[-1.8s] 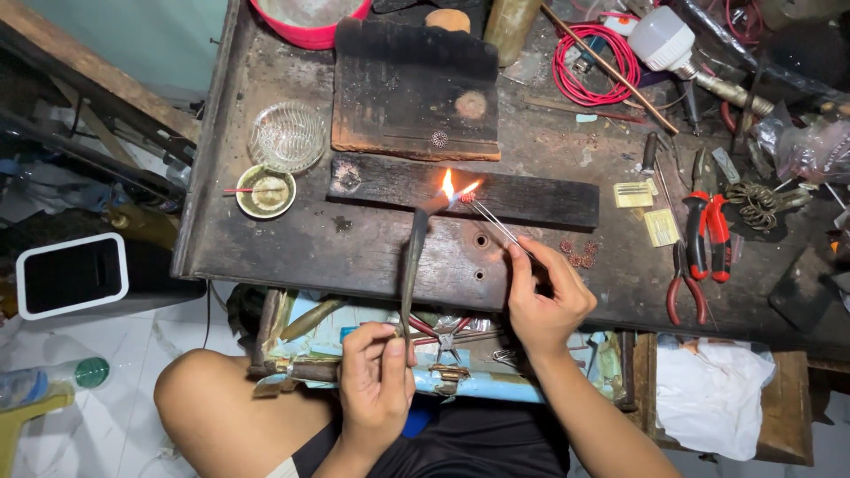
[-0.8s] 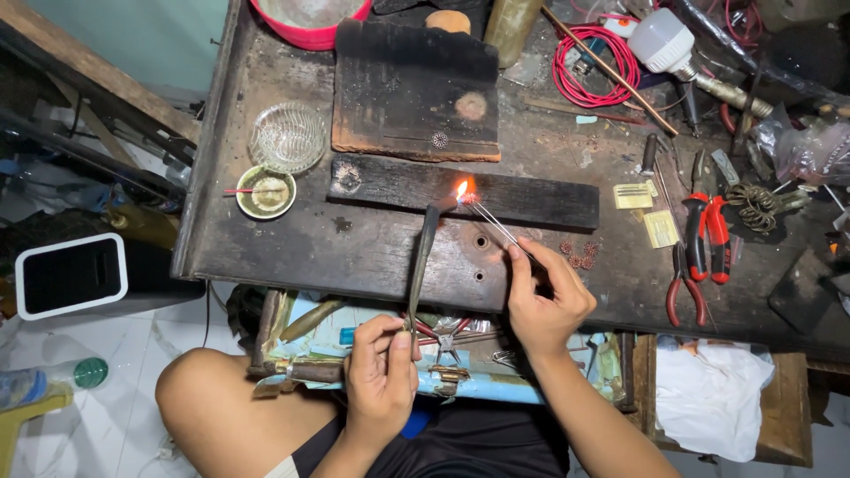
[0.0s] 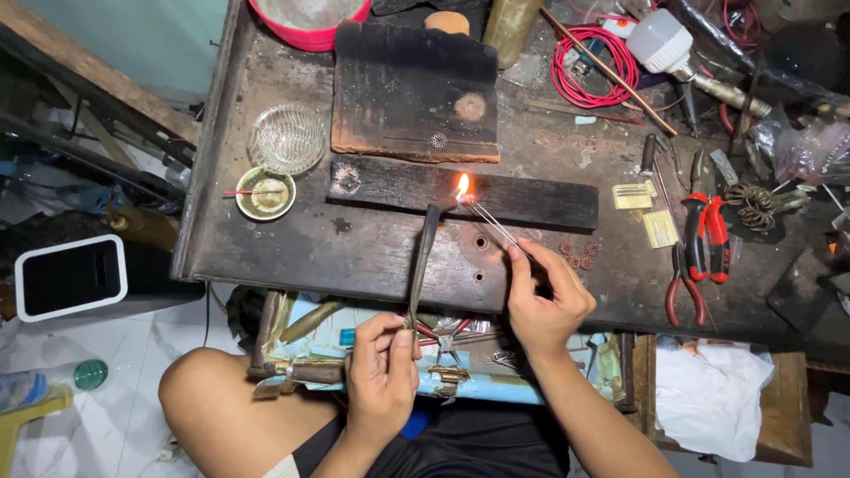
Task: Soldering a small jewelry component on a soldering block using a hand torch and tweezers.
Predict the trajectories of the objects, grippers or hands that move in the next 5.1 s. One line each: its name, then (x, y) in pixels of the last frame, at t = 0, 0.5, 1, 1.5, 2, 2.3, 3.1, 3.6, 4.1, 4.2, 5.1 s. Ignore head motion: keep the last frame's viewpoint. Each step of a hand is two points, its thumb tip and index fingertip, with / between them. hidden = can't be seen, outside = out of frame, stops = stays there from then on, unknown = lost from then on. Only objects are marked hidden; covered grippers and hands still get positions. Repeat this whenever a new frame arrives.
metal hand torch with bent nozzle: (416, 289) (366, 289) (124, 141) (171, 157) (160, 150) outside (419, 297) (490, 327) (483, 337) (484, 332) (409, 321)
steel tweezers: (502, 230) (505, 233) (516, 232) (515, 235) (514, 239) (496, 254) (487, 268) stops
blue lighter: (348, 336) (348, 336) (348, 336) (348, 336) (348, 336) (348, 336) (382, 334) (402, 333) (480, 267) (476, 273) (359, 331)
left hand: (406, 339)/(403, 326) (364, 338)/(356, 321) (119, 136)/(116, 115) (183, 162)/(187, 156) (160, 190)/(166, 153) (25, 308)/(18, 295) (378, 351)/(400, 349) (412, 351)/(410, 334) (470, 249)/(496, 268) (473, 255)/(490, 289) (403, 372)/(400, 352)
right hand: (517, 247)/(520, 242) (518, 248)/(522, 243) (529, 250)/(531, 244) (523, 246)/(526, 246) (526, 253)/(527, 247) (504, 263)/(505, 261) (415, 385)/(415, 334) (466, 410)/(502, 351) (455, 419)/(494, 363) (454, 417)/(493, 359) (504, 306)/(503, 283)

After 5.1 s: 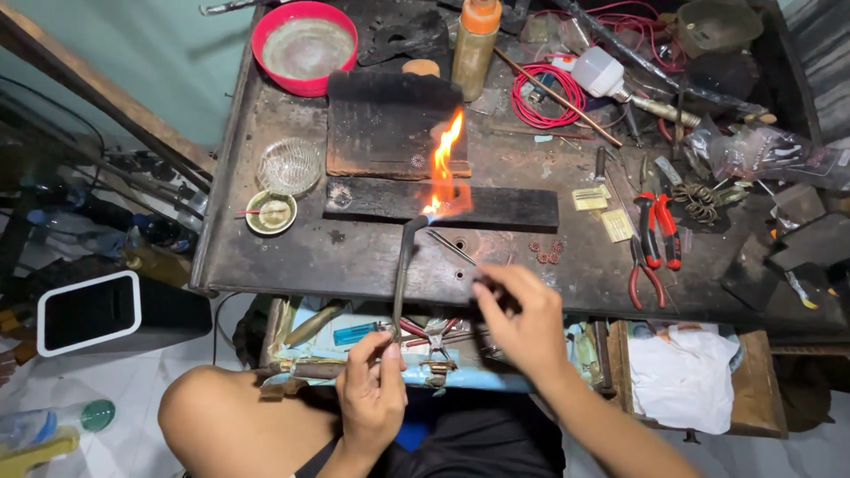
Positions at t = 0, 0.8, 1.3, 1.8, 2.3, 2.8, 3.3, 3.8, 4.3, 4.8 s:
metal hand torch with bent nozzle: (397, 308) (404, 293) (402, 295) (402, 295) (398, 296) (404, 291) (409, 286) (165, 289) (199, 167) hidden
steel tweezers: (458, 252) (494, 234) (484, 232) (478, 232) (476, 233) (474, 231) (473, 231) (472, 235) (469, 243) (468, 245)
left hand: (393, 353)/(390, 335) (397, 337)/(393, 322) (394, 337)/(391, 322) (396, 339)/(389, 323) (392, 343)/(387, 328) (398, 335)/(391, 321) (402, 329)/(397, 315) (156, 341)/(149, 307) (192, 158)/(205, 167) (114, 215)/(106, 205)
right hand: (479, 289)/(476, 270) (500, 245)/(496, 235) (493, 250)/(493, 243) (490, 250)/(490, 249) (489, 252)/(489, 248) (487, 251)/(489, 250) (487, 251)/(489, 250) (488, 255)/(490, 251) (482, 261)/(485, 257) (474, 261)/(480, 268)

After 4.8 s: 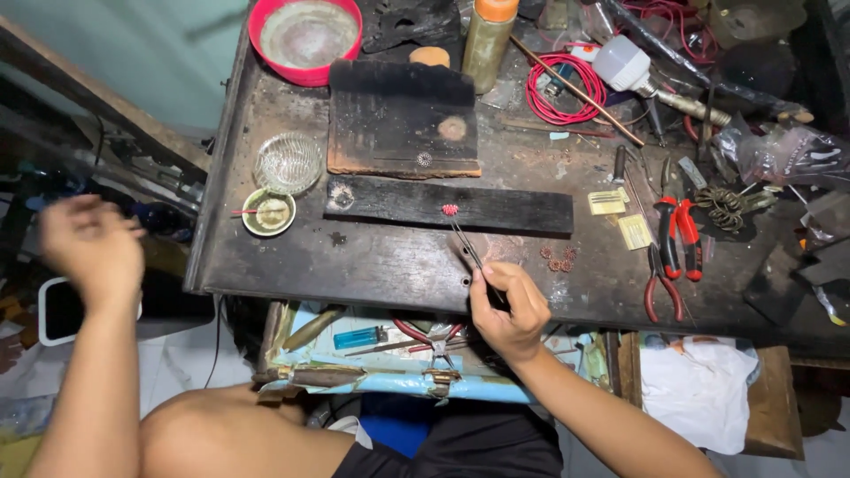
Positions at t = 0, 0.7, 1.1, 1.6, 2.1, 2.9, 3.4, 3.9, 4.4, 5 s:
steel tweezers: (473, 255) (463, 251) (409, 190) stops
left hand: (103, 211)/(94, 201) (474, 270)/(473, 284) (394, 193)/(409, 186) (404, 189)/(412, 184) (402, 188)/(411, 185) (391, 189)/(404, 186) stops

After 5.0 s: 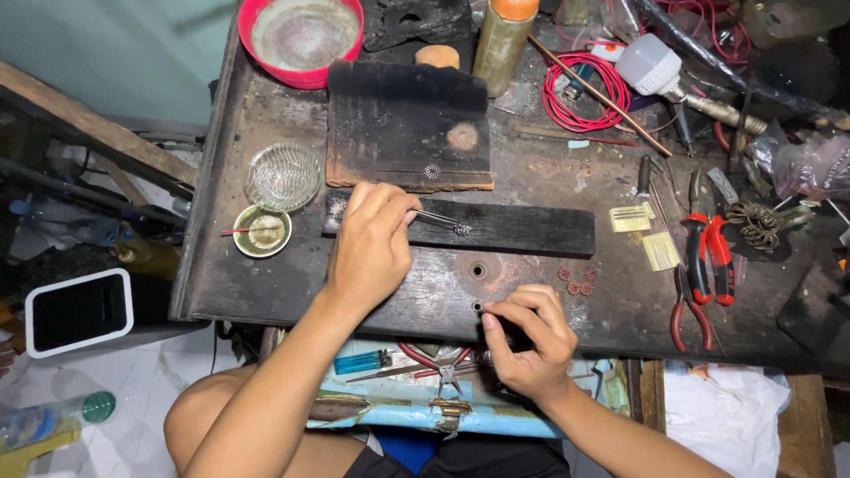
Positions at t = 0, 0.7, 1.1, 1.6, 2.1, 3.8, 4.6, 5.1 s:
steel tweezers: (420, 214) (419, 215) (418, 214) (419, 215) (418, 215) (354, 267) (322, 322) (357, 319)
left hand: (401, 210)/(419, 209) (404, 213)/(416, 214) (403, 212)/(416, 211) (399, 213)/(418, 214) (402, 214)/(418, 213) (371, 255)/(375, 251) (331, 316)/(349, 301) (364, 308)/(379, 288)

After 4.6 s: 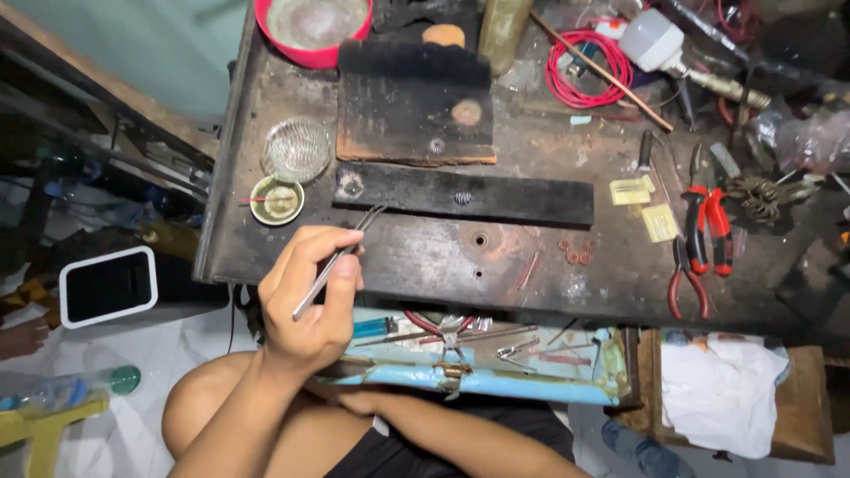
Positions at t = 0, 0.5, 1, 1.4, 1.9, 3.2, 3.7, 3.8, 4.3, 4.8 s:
steel tweezers: (337, 260) (368, 263) (394, 252) (392, 260) (391, 261) (392, 262) (399, 290) (397, 292) (382, 321) (433, 296)
left hand: (345, 255)/(361, 244) (374, 253)/(388, 236) (407, 254)/(401, 249) (403, 259)/(398, 261) (402, 259)/(398, 260) (401, 259)/(399, 260) (413, 286)/(407, 287) (409, 289)/(403, 289) (375, 331)/(382, 327) (435, 297)/(441, 319)
right hand: (286, 428)/(292, 414) (314, 416)/(317, 402) (453, 455)/(429, 443) (477, 396)/(504, 400) stops

